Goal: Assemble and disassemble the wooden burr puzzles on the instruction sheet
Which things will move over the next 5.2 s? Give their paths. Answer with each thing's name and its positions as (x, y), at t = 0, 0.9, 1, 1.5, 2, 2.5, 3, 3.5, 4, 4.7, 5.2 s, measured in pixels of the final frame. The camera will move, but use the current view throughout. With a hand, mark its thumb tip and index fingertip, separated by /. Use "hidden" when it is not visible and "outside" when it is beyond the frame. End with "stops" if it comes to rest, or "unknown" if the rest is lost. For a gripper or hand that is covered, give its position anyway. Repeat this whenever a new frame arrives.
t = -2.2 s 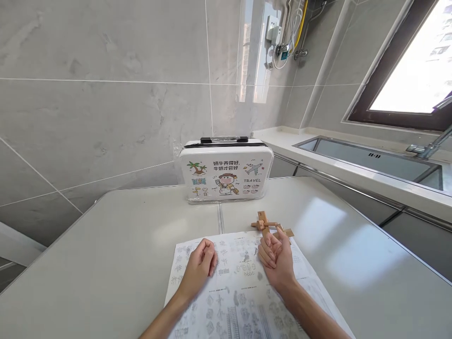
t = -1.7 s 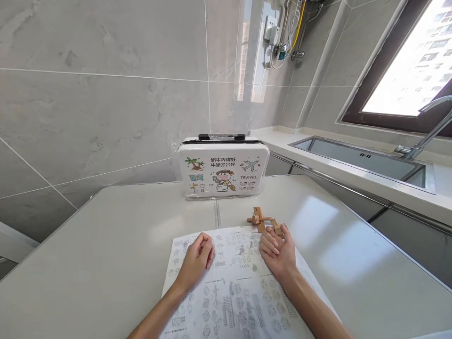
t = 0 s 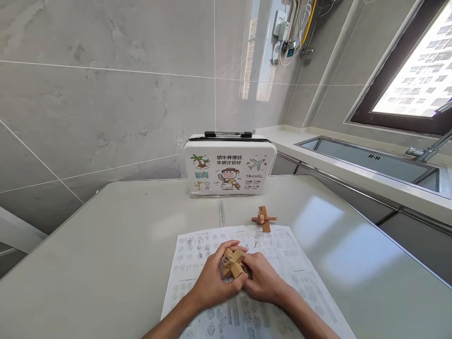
light wooden burr puzzle (core notched piece): (233, 263) (229, 259) (229, 259) (227, 255) (229, 261) (231, 266) (236, 258) (237, 253) (234, 247) (241, 238) (240, 238)
left hand: (244, 279)/(240, 244) (242, 272)/(240, 245) (243, 274)/(241, 245) (240, 264)/(234, 241) (242, 273)/(237, 244) (243, 283)/(240, 248) (245, 289)/(238, 241) (241, 271)/(237, 241) (243, 267)/(234, 242) (221, 252)/(218, 236) (230, 255)/(227, 242)
right hand: (240, 277)/(241, 276) (237, 259)/(235, 266) (237, 259)/(236, 266) (235, 259)/(235, 256) (233, 268)/(230, 262) (235, 274)/(233, 270) (240, 272)/(237, 270) (243, 265)/(239, 268) (243, 252)/(247, 253) (246, 242)/(249, 246) (246, 244)/(247, 248)

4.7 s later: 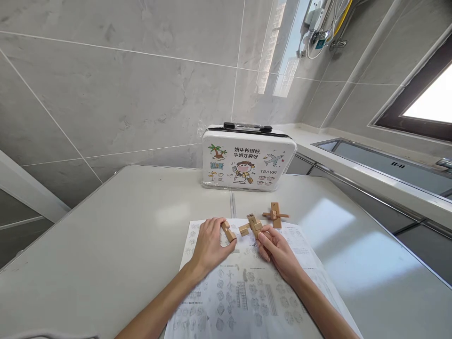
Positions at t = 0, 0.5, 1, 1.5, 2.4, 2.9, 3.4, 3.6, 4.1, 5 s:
light wooden burr puzzle (core notched piece): (254, 228) (253, 227) (250, 231) (248, 232) (247, 233) (247, 232) (247, 232) (247, 232) (246, 237) (238, 238)
light notched wooden piece: (227, 232) (226, 235) (226, 235) (226, 235) (226, 235) (226, 235) (226, 233) (227, 233) (235, 242) (231, 241)
light notched wooden piece: hidden hidden hidden hidden (215, 225) (218, 230) (219, 235) (220, 236) (228, 245) (225, 246)
left hand: (232, 239)/(229, 224) (241, 242)/(239, 230) (242, 238)/(243, 239) (240, 238)/(239, 240) (216, 229)/(213, 236) (220, 240)/(221, 228) (222, 243)/(223, 225) (227, 247)/(228, 225) (241, 255)/(238, 234) (241, 247)/(237, 228)
right hand: (259, 232)/(260, 236) (258, 233)/(259, 238) (256, 237)/(255, 248) (252, 242)/(249, 244) (249, 239)/(257, 245) (249, 239)/(256, 245) (250, 239)/(256, 245) (249, 240)/(256, 245) (247, 244)/(257, 250) (247, 246)/(245, 249)

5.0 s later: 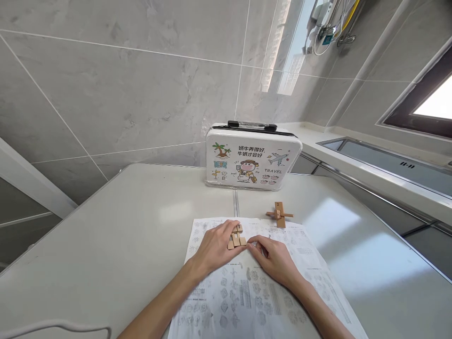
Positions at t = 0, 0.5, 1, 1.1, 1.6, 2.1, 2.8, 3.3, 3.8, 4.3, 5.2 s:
light wooden burr puzzle (core notched piece): (242, 236) (218, 219) (213, 217) stops
light notched wooden piece: (236, 238) (214, 222) (207, 221) stops
light notched wooden piece: (230, 243) (209, 226) (200, 225) stops
left hand: (245, 246)/(241, 226) (221, 226)/(218, 212) (231, 233)/(232, 220) (240, 246)/(245, 233) (241, 242)/(238, 222) (240, 242)/(239, 226) (244, 248)/(246, 229) stops
right hand: (251, 244)/(249, 247) (253, 242)/(251, 249) (253, 242)/(251, 250) (253, 242)/(251, 249) (253, 243)/(251, 250) (252, 243)/(251, 250) (252, 243)/(251, 249) (253, 242)/(253, 247) (261, 235)/(262, 226) (265, 229)/(277, 210) (269, 225)/(272, 208)

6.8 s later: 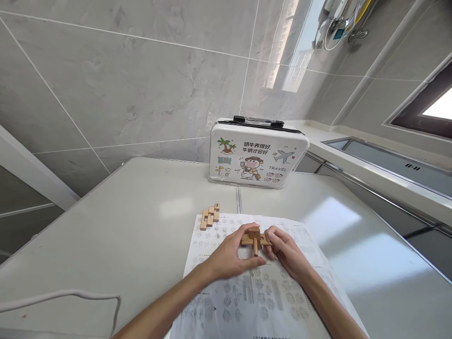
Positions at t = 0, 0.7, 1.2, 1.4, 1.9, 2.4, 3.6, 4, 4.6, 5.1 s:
brown wooden cross puzzle (core notched slat): (256, 240) (256, 239) (261, 235) (259, 235) (259, 234) (267, 222) (259, 232) (258, 234) (257, 245) (256, 246)
brown slotted wooden slat: hidden hidden (258, 239) (256, 240) (254, 241) (244, 232) (242, 230) (243, 237) stops
brown notched wooden slat: hidden hidden hidden hidden hidden (265, 222) (258, 233) (256, 236) (255, 245) (254, 246)
left hand: (267, 264)/(260, 227) (269, 264)/(264, 233) (260, 245)/(256, 231) (259, 243)/(257, 231) (257, 240)/(256, 231) (246, 228)/(245, 224) (239, 231)/(239, 231) (247, 234)/(245, 220) (267, 275)/(252, 221) (268, 277)/(253, 224)
right hand: (268, 232)/(271, 244) (270, 232)/(273, 245) (275, 227)/(278, 242) (274, 227)/(276, 241) (273, 226)/(274, 238) (282, 220)/(281, 232) (275, 227)/(278, 242) (273, 229)/(277, 243) (267, 237)/(267, 244) (265, 238)/(266, 242)

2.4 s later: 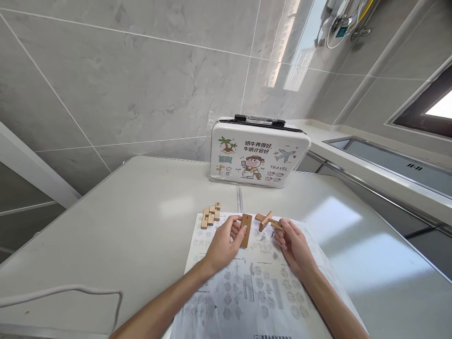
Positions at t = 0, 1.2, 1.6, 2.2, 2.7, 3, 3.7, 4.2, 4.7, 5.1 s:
brown wooden cross puzzle (core notched slat): (268, 221) (259, 231) (258, 233) (257, 244) (257, 245) (260, 244) (265, 241) (265, 238) stops
brown notched wooden slat: (266, 221) (258, 232) (257, 235) (255, 244) (255, 245) (253, 244) (253, 242) (252, 239) stops
left hand: (247, 227)/(246, 223) (239, 229)/(240, 230) (247, 232)/(246, 219) (268, 274)/(253, 220) (269, 275)/(253, 222) (267, 273)/(253, 223) (265, 268)/(251, 221) (263, 263)/(250, 216) (259, 260)/(250, 217) (259, 258)/(250, 217)
right hand: (282, 219)/(282, 231) (275, 226)/(278, 241) (273, 228)/(277, 242) (267, 236)/(268, 243) (266, 237)/(267, 241) (269, 235)/(269, 239) (272, 231)/(273, 236) stops

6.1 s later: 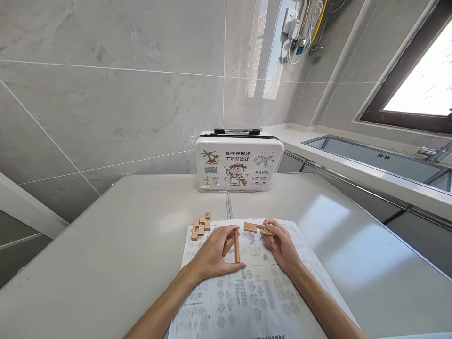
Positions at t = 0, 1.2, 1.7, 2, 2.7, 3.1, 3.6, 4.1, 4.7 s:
brown wooden cross puzzle (core notched slat): (258, 229) (258, 231) (253, 235) (246, 233) (237, 234) (233, 237) (223, 227) (214, 233) (214, 233)
brown slotted wooden slat: (228, 247) hidden (230, 244) (227, 246) hidden hidden hidden (199, 227) (199, 227)
brown notched wooden slat: (237, 247) (239, 253) (231, 242) (228, 244) (229, 241) (227, 245) (217, 238) (207, 231) (207, 231)
left hand: (244, 270)/(240, 229) (248, 275)/(251, 241) (236, 256)/(242, 236) (233, 249)/(239, 232) (238, 247)/(241, 236) (236, 249)/(232, 241) (219, 238)/(226, 235) (233, 256)/(239, 262) (230, 260)/(235, 269)
right hand: (266, 224)/(265, 227) (267, 224)/(266, 228) (258, 227)/(258, 232) (250, 232)/(251, 235) (246, 246)/(241, 248) stops

